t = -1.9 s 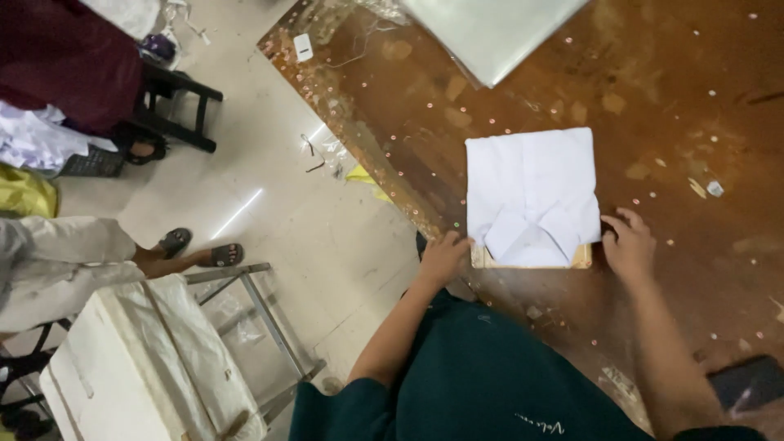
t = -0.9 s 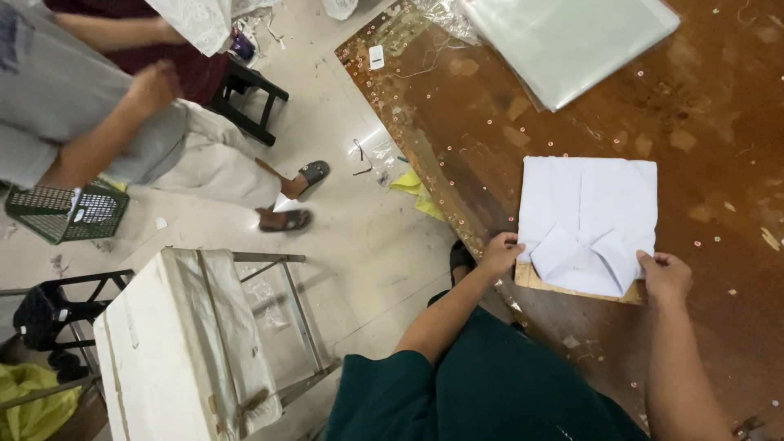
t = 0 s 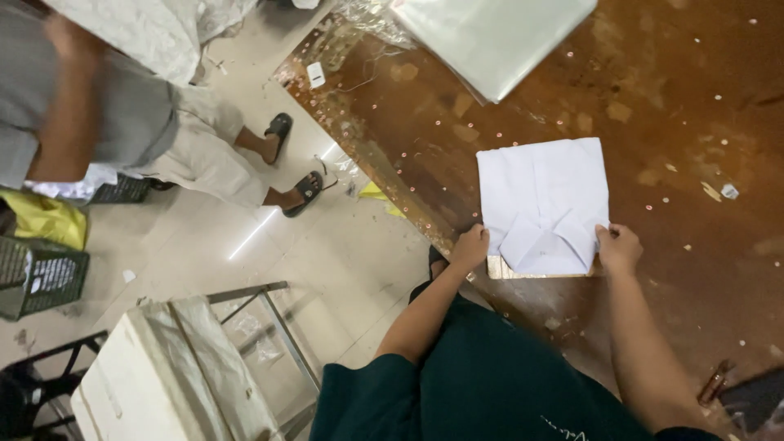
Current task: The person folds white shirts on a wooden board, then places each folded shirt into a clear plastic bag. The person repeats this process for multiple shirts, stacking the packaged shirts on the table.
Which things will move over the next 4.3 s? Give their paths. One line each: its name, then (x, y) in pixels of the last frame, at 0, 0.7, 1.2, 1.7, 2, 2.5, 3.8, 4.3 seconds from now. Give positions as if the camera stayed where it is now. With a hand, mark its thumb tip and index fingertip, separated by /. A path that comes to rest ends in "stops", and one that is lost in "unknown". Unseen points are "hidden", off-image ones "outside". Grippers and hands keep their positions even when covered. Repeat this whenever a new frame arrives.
folded white shirt: (544, 205) (547, 198) (557, 195) (555, 226) (558, 229) (544, 239) (578, 232) (581, 231)
square wooden board: (545, 214) (551, 220) (581, 287) (689, 312) (731, 248) (740, 224) stops
left hand: (486, 231)/(486, 234) (530, 185)/(541, 163) (560, 175)/(560, 150) (563, 213)/(578, 188) (522, 219)/(512, 195) (515, 250)/(489, 225) (508, 76)/(500, 61) (514, 77)/(517, 56)
right hand: (600, 227)/(608, 229) (564, 284)/(556, 282) (611, 323)/(602, 324) (712, 380)/(717, 359) (707, 308)/(716, 308) (573, 253)/(585, 258) (573, 225)/(582, 244) (574, 223)/(587, 247)

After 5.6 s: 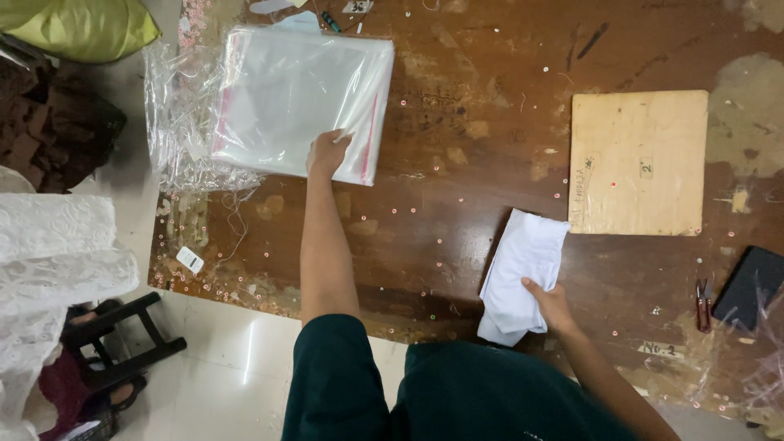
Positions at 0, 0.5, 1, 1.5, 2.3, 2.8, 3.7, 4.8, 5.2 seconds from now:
folded white shirt: (524, 274) (524, 276) (522, 277) (521, 288) (526, 291) (524, 288) (518, 273) stops
stack of clear plastic bags: (304, 105) (304, 105) (304, 105) (304, 105) (304, 105) (304, 105) (304, 105) (357, 121) (316, 112)
thin bunch of clear plastic bags: (304, 102) (318, 111) (329, 117) (405, 178) (423, 259) (422, 245) (383, 144) (359, 118) (319, 108)
left hand: (350, 136)/(341, 133) (367, 164)/(370, 156) (357, 159)/(360, 154) (419, 246)/(425, 237) (381, 304)/(359, 290) (382, 259)/(357, 259) (380, 131)/(391, 122) (430, 181)/(425, 175) (405, 148)/(402, 144)
right hand: (518, 276)/(529, 281) (521, 279)/(530, 285) (523, 283)/(531, 281) (519, 292)/(528, 289) (521, 298)/(529, 293) (520, 296)/(527, 291) (520, 276)/(524, 279) stops

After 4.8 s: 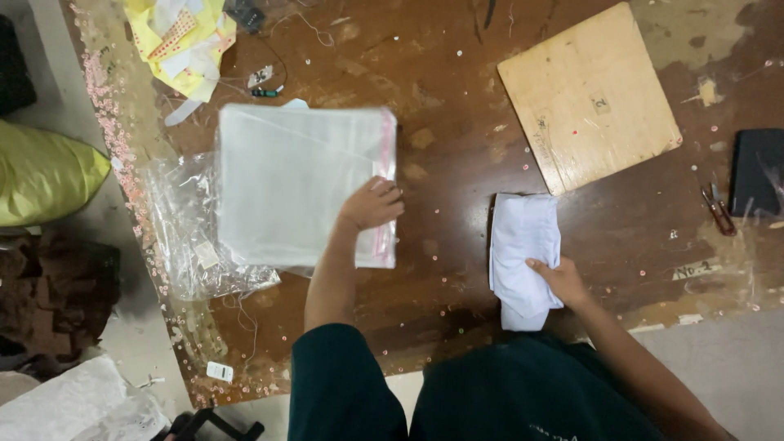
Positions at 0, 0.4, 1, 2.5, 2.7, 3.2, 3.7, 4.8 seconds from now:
folded white shirt: (524, 258) (522, 258) (525, 262) (569, 300) (534, 251) (563, 264) (558, 264) (606, 207)
stack of clear plastic bags: (307, 186) (269, 191) (274, 199) stops
thin bunch of clear plastic bags: (307, 184) (269, 189) hidden hidden hidden hidden hidden hidden
single clear plastic bag: hidden hidden (285, 210) (527, 282) (570, 297) (560, 268) (559, 266) (604, 217)
left hand: (401, 209)/(393, 206) (364, 186)/(360, 184) (332, 239)/(333, 224) (585, 325)/(605, 314) (669, 384)/(686, 364) (555, 322)/(529, 302) (549, 299)/(515, 279) (534, 294)/(519, 275)
right hand: (527, 258)/(534, 267) (524, 257)/(532, 268) (528, 266)/(535, 268) (580, 328)/(581, 316) (534, 284)/(543, 266) (566, 286)/(570, 260) (589, 289)/(607, 262) (629, 311)/(640, 289)

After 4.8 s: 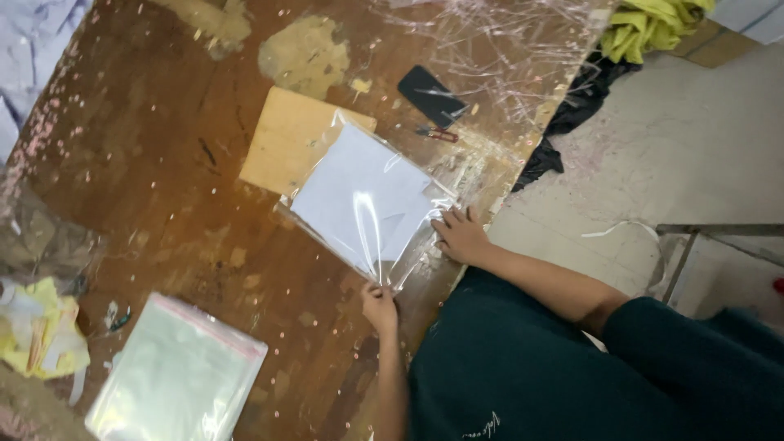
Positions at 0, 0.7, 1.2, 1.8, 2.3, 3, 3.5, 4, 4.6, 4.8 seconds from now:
folded white shirt: (364, 198) (362, 199) (361, 198) (362, 205) (361, 208) (362, 211) (360, 249) (323, 264) (340, 276) (337, 282)
single clear plastic bag: (370, 205) (369, 203) (368, 202) (366, 209) (368, 214) (366, 217) (363, 253) (334, 269) (342, 277) (338, 282)
left hand: (387, 287)/(370, 283) (390, 301)/(383, 286) (388, 290)/(386, 281) (383, 296)/(386, 288) (360, 300)/(366, 296) (371, 316)/(375, 306) (380, 349)/(379, 340) (374, 349)/(369, 352) (350, 347)/(353, 352) (361, 343)/(348, 335)
right hand: (440, 244)/(434, 224) (394, 296)/(391, 292) (397, 292)/(388, 290) (398, 302)/(399, 296) (587, 160)/(585, 169) (458, 230)/(451, 228) (441, 259)/(437, 256) (424, 262)/(427, 258) (408, 252)/(417, 243) (392, 289)/(390, 282)

